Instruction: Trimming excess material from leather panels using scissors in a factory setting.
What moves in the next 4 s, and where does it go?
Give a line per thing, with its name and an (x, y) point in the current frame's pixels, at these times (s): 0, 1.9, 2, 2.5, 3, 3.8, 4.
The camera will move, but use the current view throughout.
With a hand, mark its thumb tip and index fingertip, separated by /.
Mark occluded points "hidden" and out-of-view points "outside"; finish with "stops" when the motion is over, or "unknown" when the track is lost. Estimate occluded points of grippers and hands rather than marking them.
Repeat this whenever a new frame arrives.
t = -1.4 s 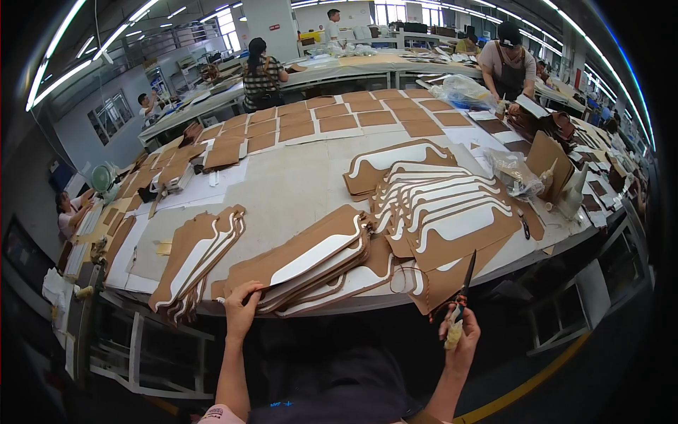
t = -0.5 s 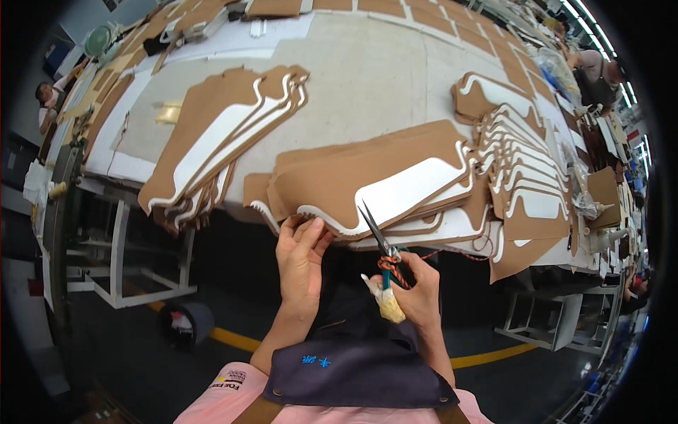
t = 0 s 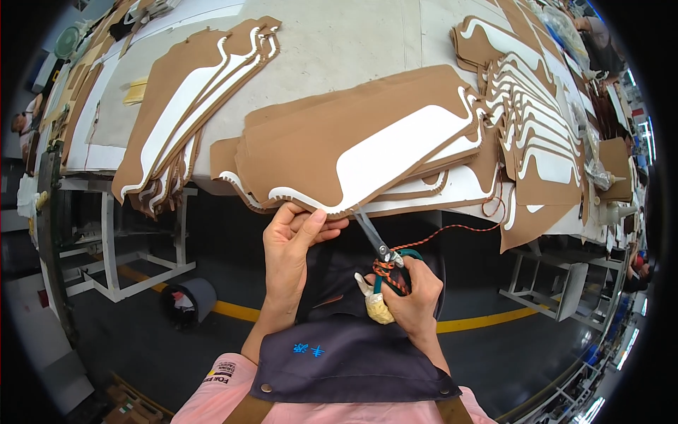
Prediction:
green-handled scissors: (386, 255) (399, 276) (401, 276) (403, 277) (401, 281) (485, 173) (478, 161)
brown leather panel with white backing: (360, 146) (386, 160) (390, 161) (388, 162) (387, 163) (333, 155) (341, 155)
left hand: (320, 210)/(323, 204) (372, 241)/(371, 229) (374, 241)/(372, 228) (369, 237)/(371, 228) (365, 240)/(376, 239) (193, 199)/(213, 177) (272, 235)/(285, 226)
right hand: (381, 275)/(400, 261) (396, 302)/(421, 286) (397, 302)/(420, 287) (393, 301)/(414, 291) (399, 301)/(422, 285) (452, 187)/(454, 187) (445, 179)/(448, 178)

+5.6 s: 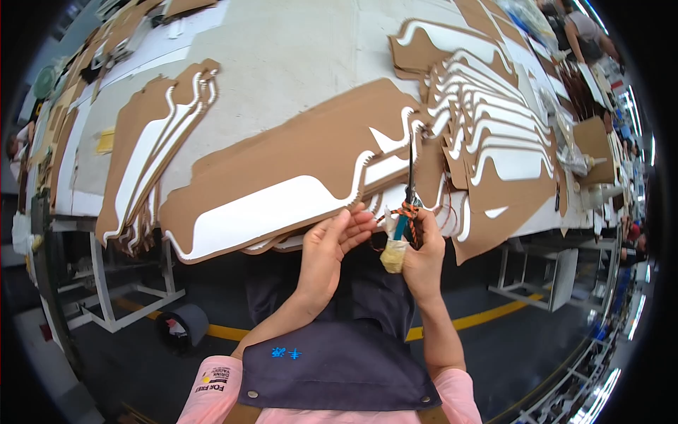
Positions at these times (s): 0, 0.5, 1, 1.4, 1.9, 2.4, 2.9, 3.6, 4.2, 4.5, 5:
green-handled scissors: (410, 201) (397, 174) (248, 6) (521, 189) (357, 246) (355, 273) (344, 293) (345, 291) (341, 300) stops
brown leather panel with white backing: (265, 199) (262, 197) (166, 84) (152, 145) (150, 136) stops
brown leather panel with white backing: (339, 119) (339, 119) (339, 119) (339, 119) (339, 119) (315, 176) (314, 186) stops
left hand: (345, 217)/(361, 210) (273, 250)/(259, 218) (101, 163)/(99, 132) (160, 189)/(158, 176) (200, 220)/(223, 210) (268, 242)/(279, 238) (287, 264)/(290, 253) (288, 263)/(295, 256) stops
right hand: (395, 232)/(404, 215) (373, 200)/(389, 184) (255, 58)/(261, 36) (504, 216)/(511, 191) (364, 273)/(372, 251) (359, 296)/(370, 277) (351, 315)/(365, 296) (348, 315)/(364, 298) (346, 319)/(364, 301) stops

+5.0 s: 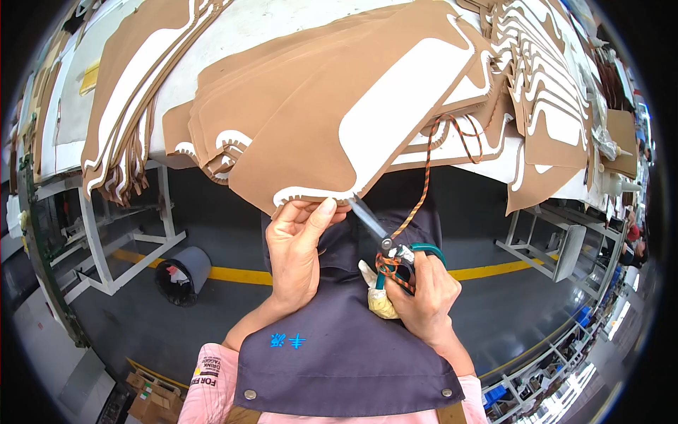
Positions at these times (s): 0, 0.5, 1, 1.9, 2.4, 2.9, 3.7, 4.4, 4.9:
green-handled scissors: (390, 247) (383, 247) (378, 243) (455, 175) (445, 161) (438, 152) (458, 136) (426, 34) hidden
brown leather panel with white backing: (355, 106) (357, 109) (353, 109) (278, 83) (272, 90) (276, 91) (280, 96) (268, 91) outside
left hand: (328, 205)/(332, 194) (330, 207)/(332, 197) (327, 209)/(328, 196) (347, 125)/(344, 95) (364, 104)/(382, 89) (363, 116)/(384, 97) (343, 67)/(342, 55) (300, 124)/(306, 88) unknown
right hand: (389, 272)/(413, 251) (383, 271)/(410, 255) (379, 272)/(401, 258) (453, 209)/(471, 196) (448, 196)/(470, 177) (449, 188)/(468, 171) (453, 173)/(466, 155) (413, 75)/(425, 43) outside

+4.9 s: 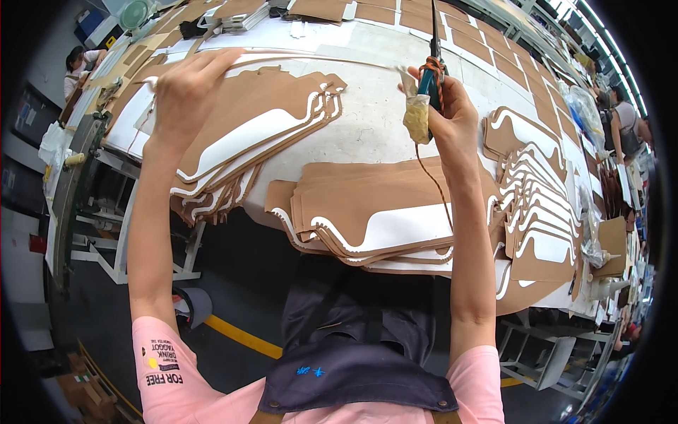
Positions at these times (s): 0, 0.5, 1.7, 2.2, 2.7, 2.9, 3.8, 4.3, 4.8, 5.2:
green-handled scissors: (434, 58) (572, 298) (425, 304) (404, 341) (402, 342) (402, 342) (399, 342) (410, 339) (443, 316) (442, 306)
brown leather panel with white backing: (286, 57) (244, 124) stops
brown leather panel with white backing: (397, 210) (397, 210) (400, 227) (404, 247) (405, 249) (405, 248) (402, 251) (403, 251) (381, 219) (376, 220)
left hand: (221, 78)/(238, 57) (288, 225)/(286, 210) (344, 278)/(340, 269) (370, 307)/(378, 306) (373, 311)/(380, 305) (372, 311)/(378, 306) (370, 313)/(375, 306) (368, 312)/(374, 304) (294, 244)/(300, 237) (261, 249)/(292, 247)
right hand: (420, 103)/(423, 83) (557, 302)/(552, 278) (415, 322)/(428, 308) (401, 356)/(420, 342) (395, 361)/(417, 348) (397, 362)/(417, 349) (391, 365)/(409, 353) (406, 359)/(419, 347) (429, 334)/(444, 328) (432, 326)/(446, 316)

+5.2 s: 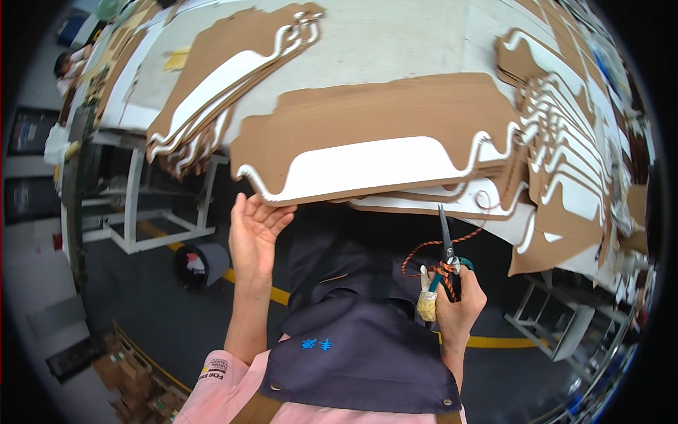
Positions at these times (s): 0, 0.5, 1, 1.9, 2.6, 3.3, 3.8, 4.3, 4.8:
green-handled scissors: (449, 258) (360, 198) (306, 134) (329, 99) stops
brown leather panel with white backing: (362, 151) (348, 149) (337, 151) (357, 138) (355, 131) (351, 131) (352, 133) (351, 134) (340, 146)
left hand: (235, 196)/(270, 190) (260, 210)/(268, 200) (270, 205)/(280, 196) (272, 132)/(272, 122) (269, 139)/(272, 131) (266, 150)/(263, 142) (264, 148)/(262, 143) (256, 146)/(263, 119) (262, 167)/(268, 152)
right hand: (438, 281)/(454, 270) (376, 228)/(385, 204) (325, 157)/(330, 133) (297, 134)/(300, 129) (288, 135)/(293, 133) (279, 142)/(286, 143) (276, 142)/(284, 142) (282, 134)/(284, 133) (345, 117)/(349, 105)

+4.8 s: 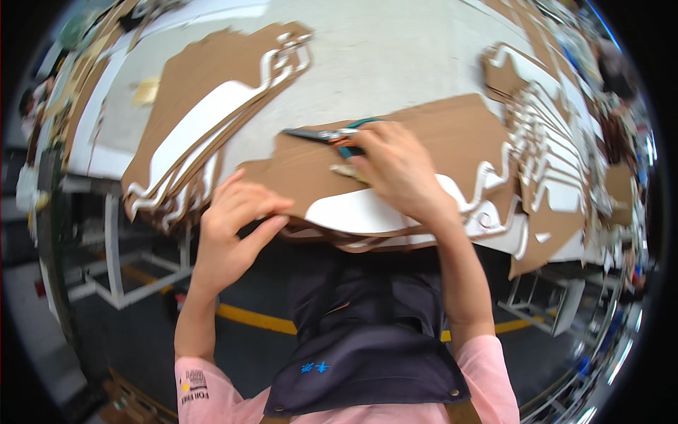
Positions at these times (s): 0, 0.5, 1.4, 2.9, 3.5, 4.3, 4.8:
green-handled scissors: (339, 138) (374, 114) (476, 247) (484, 242) (471, 254) (471, 255) (465, 261)
brown leather panel with white backing: (360, 194) (359, 188) (377, 187) stops
left hand: (276, 223)/(283, 207) (255, 232)/(270, 218) (440, 213)/(449, 210) (440, 223)/(449, 221) (430, 227)/(440, 221) stops
right hand: (357, 157)/(360, 145) (384, 143)/(400, 125) (474, 270)/(494, 253) (480, 269)/(496, 258) (471, 279)/(491, 258) (467, 280)/(488, 262) (464, 283)/(485, 264)

